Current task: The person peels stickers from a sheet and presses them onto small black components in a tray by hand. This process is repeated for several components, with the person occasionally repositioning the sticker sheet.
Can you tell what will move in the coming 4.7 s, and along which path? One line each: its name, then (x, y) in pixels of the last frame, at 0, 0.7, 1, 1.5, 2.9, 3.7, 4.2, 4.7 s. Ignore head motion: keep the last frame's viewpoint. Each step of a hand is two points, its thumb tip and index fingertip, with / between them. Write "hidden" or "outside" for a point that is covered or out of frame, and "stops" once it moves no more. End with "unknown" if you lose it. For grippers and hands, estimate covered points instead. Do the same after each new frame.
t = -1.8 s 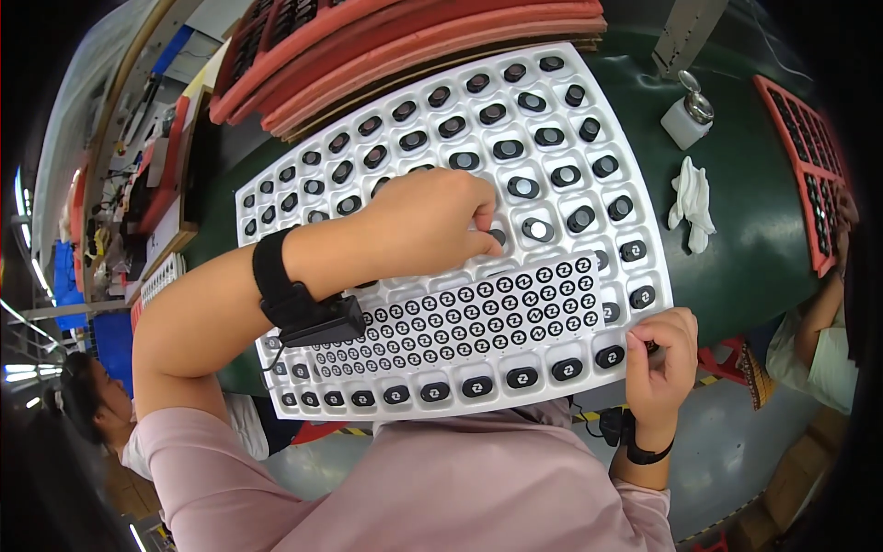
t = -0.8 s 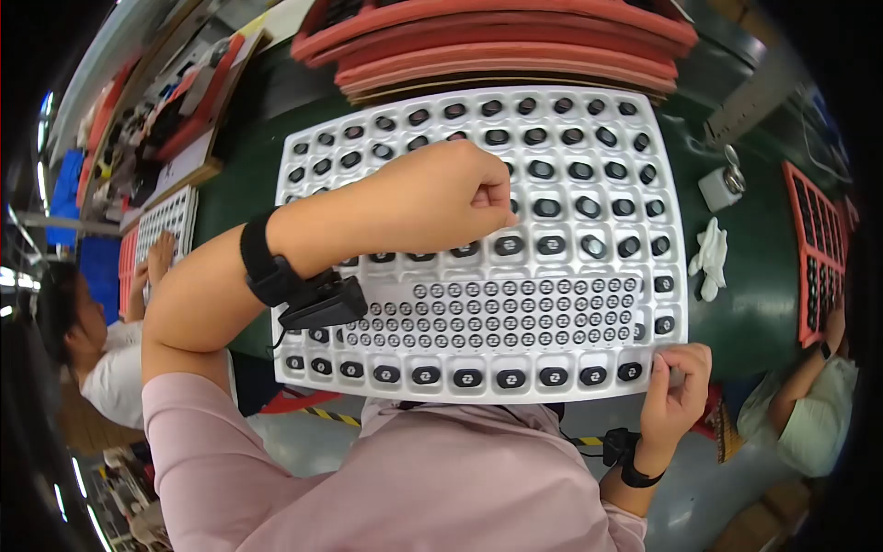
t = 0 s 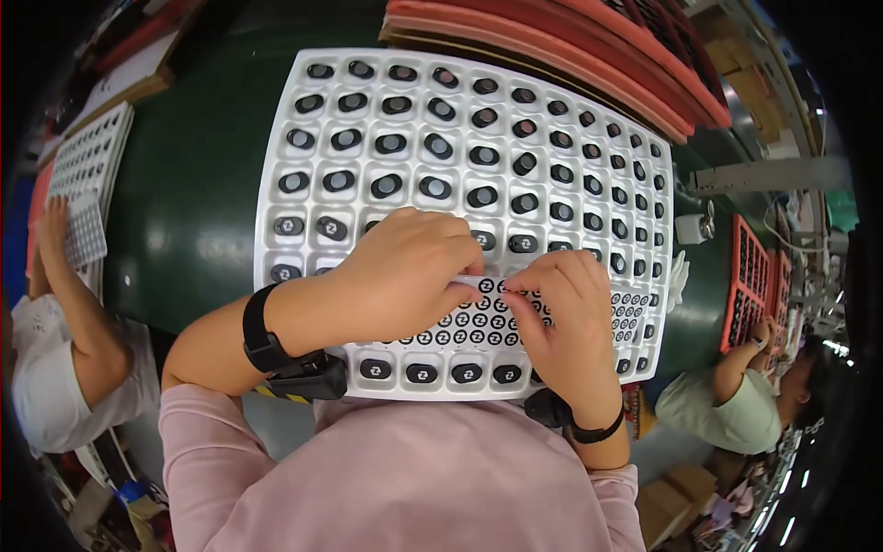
white sheet of round black stickers: (516, 312) (514, 316) (515, 309) (544, 313) (517, 321) stops
round black logo sticker: (504, 287) (493, 292) (531, 327) (624, 267) (611, 262) (602, 265) stops
left hand: (467, 297)/(467, 276) (471, 299)/(467, 283) (460, 302)/(465, 281) (492, 316)/(530, 277) (557, 306)/(595, 270) (556, 303)/(594, 270) (553, 302)/(594, 270) (548, 302)/(592, 269)
right hand: (511, 298)/(518, 290) (504, 293)/(507, 286) (543, 325)/(554, 316) (631, 274)/(640, 253) (627, 261)/(632, 253) (618, 262)/(623, 257) stops

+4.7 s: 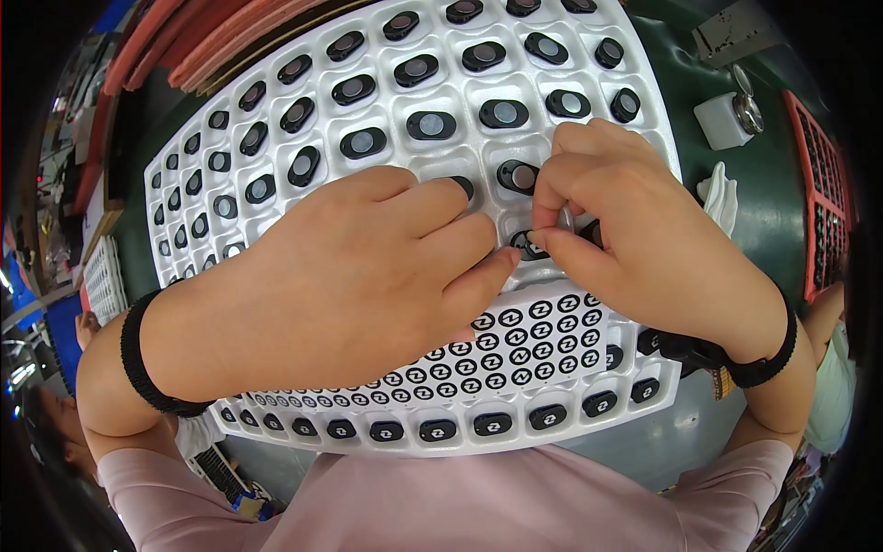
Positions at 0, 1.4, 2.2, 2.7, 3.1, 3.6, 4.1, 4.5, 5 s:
white sheet of round black stickers: (428, 352) (428, 352) (428, 352) (428, 352) (375, 339) (380, 310) (425, 313) (422, 323) (410, 326)
round black logo sticker: hidden hidden hidden hidden hidden hidden (350, 316) (350, 321) (367, 379)
left hand: (425, 336)/(496, 265) (435, 337)/(497, 266) (436, 331)/(498, 261) (318, 331)/(327, 286) (261, 391)/(248, 368) (345, 355)/(318, 330) (342, 325)/(331, 304) (331, 325)/(330, 315) (327, 334)/(320, 316)
right hand: (555, 230)/(564, 216) (574, 413)/(585, 298) (569, 408)/(582, 278) (584, 346)/(572, 323) (458, 434)/(447, 454) (375, 383)/(366, 390) (376, 320)/(355, 317) (373, 320)/(353, 325) (386, 374)/(373, 385)

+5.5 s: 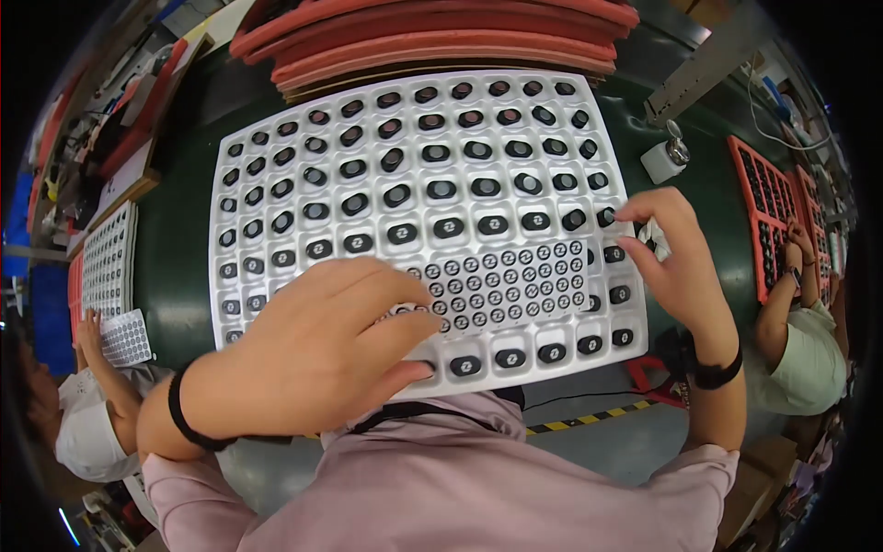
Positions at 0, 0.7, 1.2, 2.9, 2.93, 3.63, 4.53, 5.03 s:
white sheet of round black stickers: (462, 294) (442, 317) stops
round black logo sticker: (615, 221) (571, 217) (574, 220) (564, 228) (564, 228) (564, 228) (574, 221) (572, 221)
left hand: (398, 364)/(435, 320) (512, 248)/(542, 233) (507, 252)/(548, 238) (506, 253)/(541, 238) (506, 253)/(541, 238) (508, 252)/(544, 237) (496, 264)/(551, 236) (502, 259)/(548, 235)
right hand: (628, 243)/(632, 220) (575, 245)/(579, 208) (587, 223)/(591, 215) (574, 225)/(576, 221) (575, 225)/(576, 221) (575, 225)/(577, 221) (617, 271)/(615, 259) (611, 271)/(607, 263)

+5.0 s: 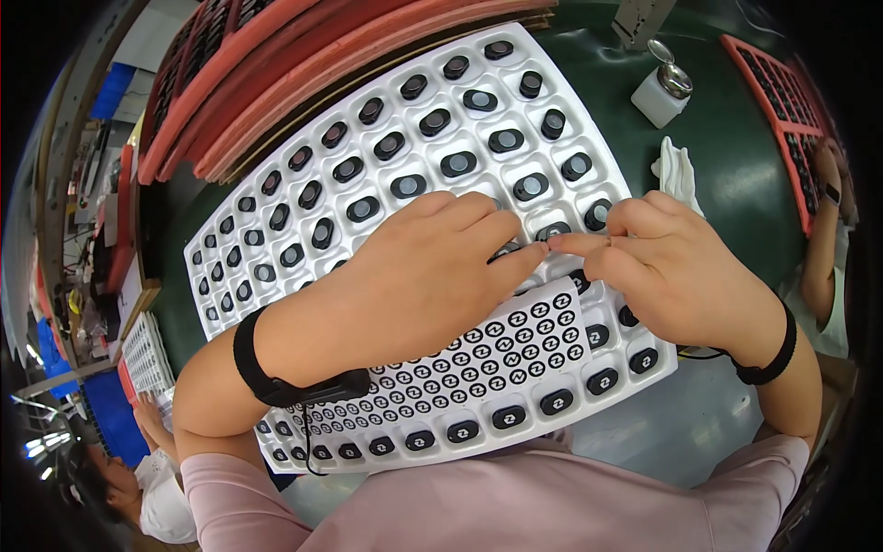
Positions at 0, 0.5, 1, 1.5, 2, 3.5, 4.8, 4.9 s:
white sheet of round black stickers: (448, 359) (448, 359) (448, 359) (419, 352) (416, 356) (451, 378) stops
round black logo sticker: hidden hidden (379, 352) (384, 350) (386, 348) (621, 196) (585, 227) (580, 230)
left hand: (483, 296)/(530, 255) (486, 267)/(510, 232) (361, 371)/(352, 347) (366, 366)/(357, 354) (365, 368)/(355, 359) (435, 386)/(453, 344) (521, 290)/(575, 243) (519, 289)/(573, 242)
right hand: (620, 282)/(613, 274) (638, 255)/(609, 249) (437, 349)/(416, 357) (402, 346)/(385, 350) (405, 345)/(387, 349) (638, 205)/(642, 185) (602, 207)/(604, 206) (598, 213)/(602, 208)

